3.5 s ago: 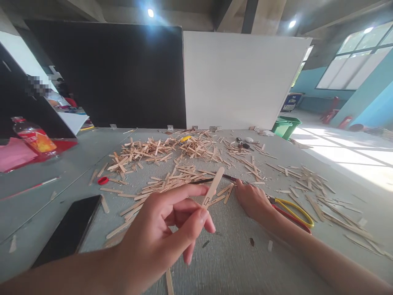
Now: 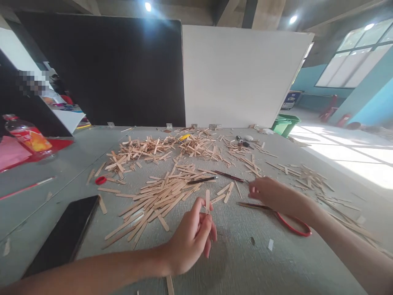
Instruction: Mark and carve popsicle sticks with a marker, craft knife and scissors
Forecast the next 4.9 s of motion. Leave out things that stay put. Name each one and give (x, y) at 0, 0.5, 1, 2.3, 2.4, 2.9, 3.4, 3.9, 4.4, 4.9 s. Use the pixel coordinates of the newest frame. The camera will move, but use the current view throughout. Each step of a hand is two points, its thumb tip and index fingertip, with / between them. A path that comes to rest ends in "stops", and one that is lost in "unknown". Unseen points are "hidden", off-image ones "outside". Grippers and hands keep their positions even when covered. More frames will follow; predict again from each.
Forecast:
marked wooden popsicle stick: (208, 202) (204, 197) (205, 193) (212, 198) (211, 197) (208, 195) (209, 201) (206, 198) stops
dark red craft knife: (230, 176) (231, 173) (229, 208) (227, 210) (226, 210) (225, 212) (225, 214) (219, 210) (215, 211) (213, 213)
left hand: (216, 211)/(214, 216) (210, 206)/(209, 209) (210, 201)/(210, 201) (215, 210)/(216, 210) (214, 208)/(215, 208) (211, 207)/(214, 204) (213, 210)/(214, 200) (209, 211)/(210, 197) stops
right hand: (249, 192)/(251, 196) (236, 177)/(233, 179) (232, 213)/(226, 209) (232, 217)/(223, 205) (233, 217)/(222, 203) (236, 224)/(223, 202) (228, 217)/(224, 211) (225, 208)/(221, 210) (223, 210)/(219, 211) (227, 212)/(222, 216)

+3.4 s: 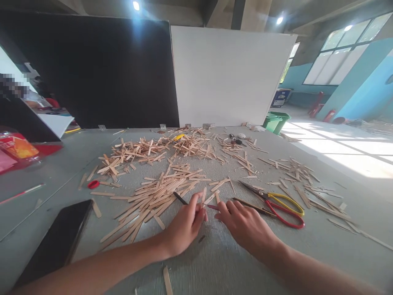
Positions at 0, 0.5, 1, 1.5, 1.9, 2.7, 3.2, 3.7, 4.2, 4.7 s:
dark red craft knife: (214, 207) (209, 203) (206, 204) (204, 206) (206, 205) (206, 207) (208, 208) (213, 212) (212, 205) (212, 206)
left hand: (207, 207)/(208, 197) (204, 208)/(204, 194) (202, 208)/(202, 192) (203, 210)/(204, 192) (202, 210)/(203, 192) (202, 212)/(203, 193) (200, 212)/(203, 192) (201, 218)/(208, 197) (205, 211)/(209, 191) (209, 211)/(213, 207)
right hand: (221, 213)/(217, 207) (219, 204)/(215, 207) (217, 207)/(213, 208) (220, 208)/(216, 212) (220, 206)/(215, 209) (220, 208)/(215, 211) (218, 208)/(214, 211) (220, 209)/(216, 212) (220, 208)/(215, 206) (229, 210)/(223, 218)

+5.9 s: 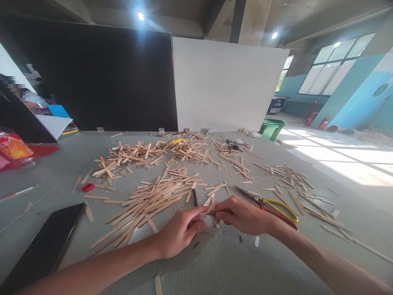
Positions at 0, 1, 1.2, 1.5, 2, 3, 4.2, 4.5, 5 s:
marked wooden popsicle stick: (209, 209) (207, 200) (212, 199) (193, 179) (222, 229) (216, 222) (212, 221) (213, 223) (211, 212)
dark red craft knife: (212, 214) (211, 207) (217, 207) (223, 214) (247, 213) (228, 222) (217, 224) (217, 226) (217, 216)
left hand: (206, 222)/(211, 213) (209, 211)/(212, 208) (209, 211)/(212, 210) (185, 199)/(193, 196) (213, 235)/(212, 245) (211, 228)/(206, 251) (208, 222)/(195, 250) (208, 223)/(195, 251) (206, 213)/(195, 235)
right hand: (219, 215)/(220, 229) (215, 209)/(220, 223) (222, 211)/(224, 228) (227, 219)/(220, 233) (228, 222)/(225, 238) (247, 226)/(222, 204) (241, 224)/(229, 226) (237, 224)/(228, 225) (242, 225)/(223, 213)

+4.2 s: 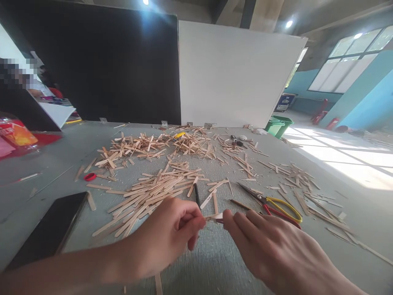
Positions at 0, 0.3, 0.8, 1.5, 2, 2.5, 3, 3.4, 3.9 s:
marked wooden popsicle stick: (214, 217) (215, 219) (213, 208) (212, 187) (219, 190) (247, 170) (236, 159) (242, 167) (281, 230)
dark red craft knife: (220, 221) (219, 224) (219, 213) (232, 255) (232, 255) (232, 255) (232, 255) (232, 255) hidden
red and yellow handled scissors: (272, 205) (272, 205) (272, 205) (272, 205) (265, 202) (268, 198) (272, 192) (307, 211) (272, 267)
left hand: (209, 218)/(195, 246) (210, 220)/(195, 247) (208, 209)/(196, 230) (203, 191)/(195, 209) (204, 193)/(195, 218) (224, 181)/(212, 212) (212, 170)/(205, 193) (220, 174)/(211, 195) (267, 228)/(245, 260)
right hand: (245, 222)/(231, 224) (241, 223)/(230, 223) (245, 224)/(226, 210) (242, 223)/(236, 229) (267, 204)/(272, 216) unknown

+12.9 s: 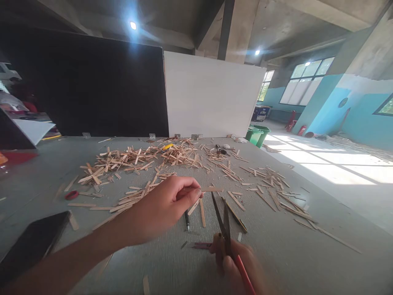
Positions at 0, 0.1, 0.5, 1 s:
marked wooden popsicle stick: (211, 190) (212, 191) (212, 195) (207, 178)

